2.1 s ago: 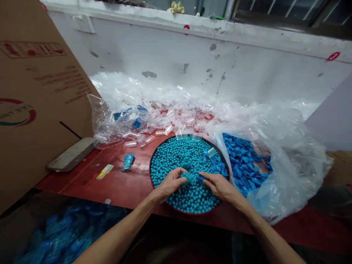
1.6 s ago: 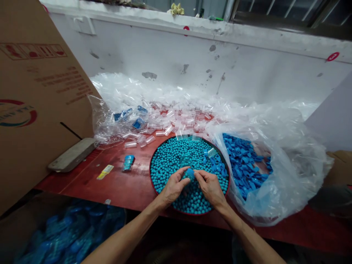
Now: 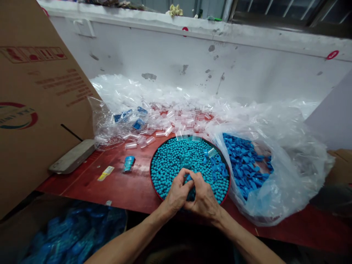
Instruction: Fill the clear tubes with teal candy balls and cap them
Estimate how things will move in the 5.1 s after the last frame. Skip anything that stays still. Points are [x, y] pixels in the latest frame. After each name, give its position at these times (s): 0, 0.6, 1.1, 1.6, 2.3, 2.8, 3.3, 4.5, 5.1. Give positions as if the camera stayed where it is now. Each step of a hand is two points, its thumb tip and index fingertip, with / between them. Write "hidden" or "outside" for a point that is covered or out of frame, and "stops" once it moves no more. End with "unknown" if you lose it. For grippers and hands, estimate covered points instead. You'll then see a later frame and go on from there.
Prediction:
clear candy tube: [190, 190] [127, 179] [124, 179] stops
blue tube cap: [189, 178] [132, 170] [132, 174] stops
clear candy tube: hidden hidden hidden [184, 167] [184, 168] [188, 175] [189, 176] [190, 181] [191, 181]
blue tube cap: hidden hidden hidden [204, 166] [199, 165] [190, 169] [193, 171] [193, 174] [193, 175]
left hand: [196, 181]/[194, 179] [136, 171]/[134, 166] [174, 167]/[174, 161] [188, 168]/[187, 166] [186, 172]/[186, 170] [192, 174]/[190, 162] [194, 179]/[192, 163] [197, 189]/[194, 168] [197, 188]/[197, 168]
right hand: [184, 198]/[188, 172] [207, 163]/[204, 158] [203, 158]/[204, 155] [204, 168]/[199, 163] [201, 169]/[195, 164] [196, 169]/[191, 167] [199, 173]/[194, 171] [198, 177]/[194, 178] [200, 177]/[196, 178]

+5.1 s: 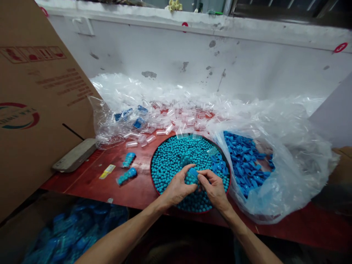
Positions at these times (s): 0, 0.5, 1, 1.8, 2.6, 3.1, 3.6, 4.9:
clear candy tube: [190, 180] [189, 181] [190, 183] [193, 186] [193, 189] [193, 192] [131, 173] [130, 179]
blue tube cap: [193, 174] [191, 175] [192, 176] [196, 179] [193, 176] [192, 178] [136, 168] [137, 172]
left hand: [196, 187]/[196, 166] [193, 187]/[192, 167] [194, 188]/[192, 167] [200, 189]/[199, 176] [197, 183]/[196, 174] [197, 182]/[198, 178] [136, 163]/[134, 156] [192, 172]/[192, 172]
right hand: [199, 176]/[196, 176] [197, 178]/[193, 178] [197, 180]/[193, 179] [202, 184]/[198, 182] [186, 202]/[193, 171] [184, 195]/[193, 172] [202, 161]/[200, 157] [210, 165]/[206, 162]

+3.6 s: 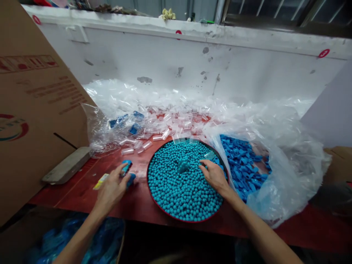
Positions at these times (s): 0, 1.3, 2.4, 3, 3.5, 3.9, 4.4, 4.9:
clear candy tube: [126, 183] [124, 190] stops
clear candy tube: hidden [185, 177] [185, 182] [185, 182] [187, 179] [189, 191] [153, 177] [128, 170]
blue tube cap: hidden [208, 167] [190, 177] [187, 176] [190, 174] [188, 177] [159, 172] [135, 167]
left hand: [131, 172]/[129, 164] [189, 178]/[189, 178] [191, 183]/[190, 173] [191, 179]/[190, 173] [190, 182]/[190, 167] [194, 180]/[194, 176] [160, 176]/[161, 168] [168, 166]/[168, 160]
right hand: [200, 167]/[198, 162] [208, 170]/[204, 166] [194, 178]/[193, 181] [195, 183]/[190, 179] [189, 188]/[188, 168] [183, 197]/[187, 171] [183, 193]/[183, 174] [207, 164]/[208, 163]

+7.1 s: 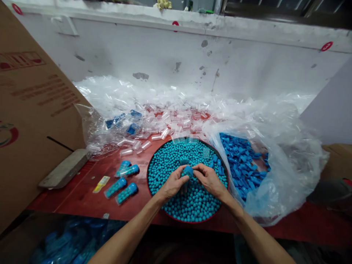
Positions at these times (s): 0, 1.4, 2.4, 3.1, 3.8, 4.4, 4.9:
clear candy tube: [185, 176] [186, 181] [187, 182] [186, 184] [189, 191] [119, 178] [115, 187]
blue tube cap: [189, 171] [197, 174] [191, 177] [189, 178] [188, 178] [125, 176] [125, 182]
left hand: [190, 176]/[190, 167] [190, 183]/[190, 172] [193, 185]/[192, 170] [192, 185]/[192, 172] [191, 184]/[191, 179] [126, 173]/[124, 165] [182, 164]/[182, 159]
right hand: [195, 171]/[192, 172] [195, 176]/[193, 166] [196, 177]/[190, 175] [195, 179]/[190, 176] [182, 197]/[187, 175] [207, 166]/[204, 161] [212, 165]/[211, 166]

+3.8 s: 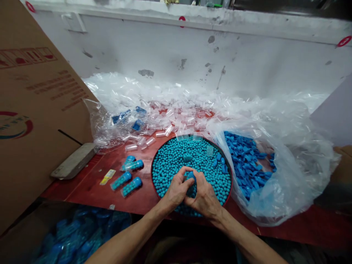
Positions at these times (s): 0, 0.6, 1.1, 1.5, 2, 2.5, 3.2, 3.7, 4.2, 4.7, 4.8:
clear candy tube: [191, 188] [124, 173] [120, 181] stops
blue tube cap: [190, 175] [129, 171] [129, 176] stops
clear candy tube: [188, 158] [188, 158] [186, 157] [186, 159] [191, 164] [191, 169] [189, 177] [191, 180] stops
blue tube cap: hidden hidden hidden [206, 170] [207, 169] [213, 171] [191, 171] [194, 175] stops
left hand: [193, 181]/[194, 175] [130, 168]/[128, 160] [185, 161]/[185, 156] [188, 160]/[188, 158] [191, 161]/[187, 159] [192, 169]/[187, 165] [194, 180]/[193, 175] [195, 181]/[195, 176] [194, 179]/[194, 175] [195, 181]/[195, 173] [195, 180]/[194, 171]
right hand: [184, 193]/[190, 172] [210, 163]/[207, 159] [215, 163]/[214, 164] [209, 166]/[205, 162] [213, 172]/[213, 171] [219, 172]/[214, 164] [198, 176]/[191, 167] [202, 178]/[195, 172] [203, 183]/[196, 177] [201, 181]/[194, 175] [201, 180]/[194, 175]

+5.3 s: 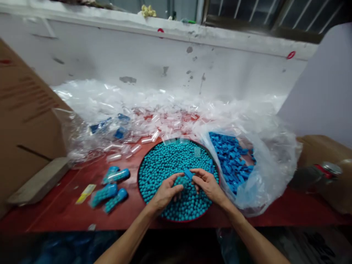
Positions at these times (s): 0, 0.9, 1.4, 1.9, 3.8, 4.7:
capped tube of teal candy: [112, 171] [112, 171] [112, 171] [112, 171] [53, 186] [55, 181]
blue tube cap: [126, 173] [126, 173] [126, 173] [126, 173] [83, 176] [85, 171]
clear candy tube: [179, 184] [176, 186] [175, 184] [178, 192] [51, 227] [58, 220]
blue tube cap: [188, 174] [179, 180] [189, 176] [178, 182] hidden [62, 211]
left hand: [184, 187]/[185, 176] [184, 192]/[182, 173] [180, 182]/[181, 177] [184, 185]/[184, 174] [92, 185]/[89, 174] [172, 155]/[174, 148]
right hand: [192, 177]/[187, 173] [185, 183]/[180, 179] [189, 179]/[184, 170] [174, 208]/[179, 171] [194, 154]/[196, 148] [179, 156]/[175, 149]

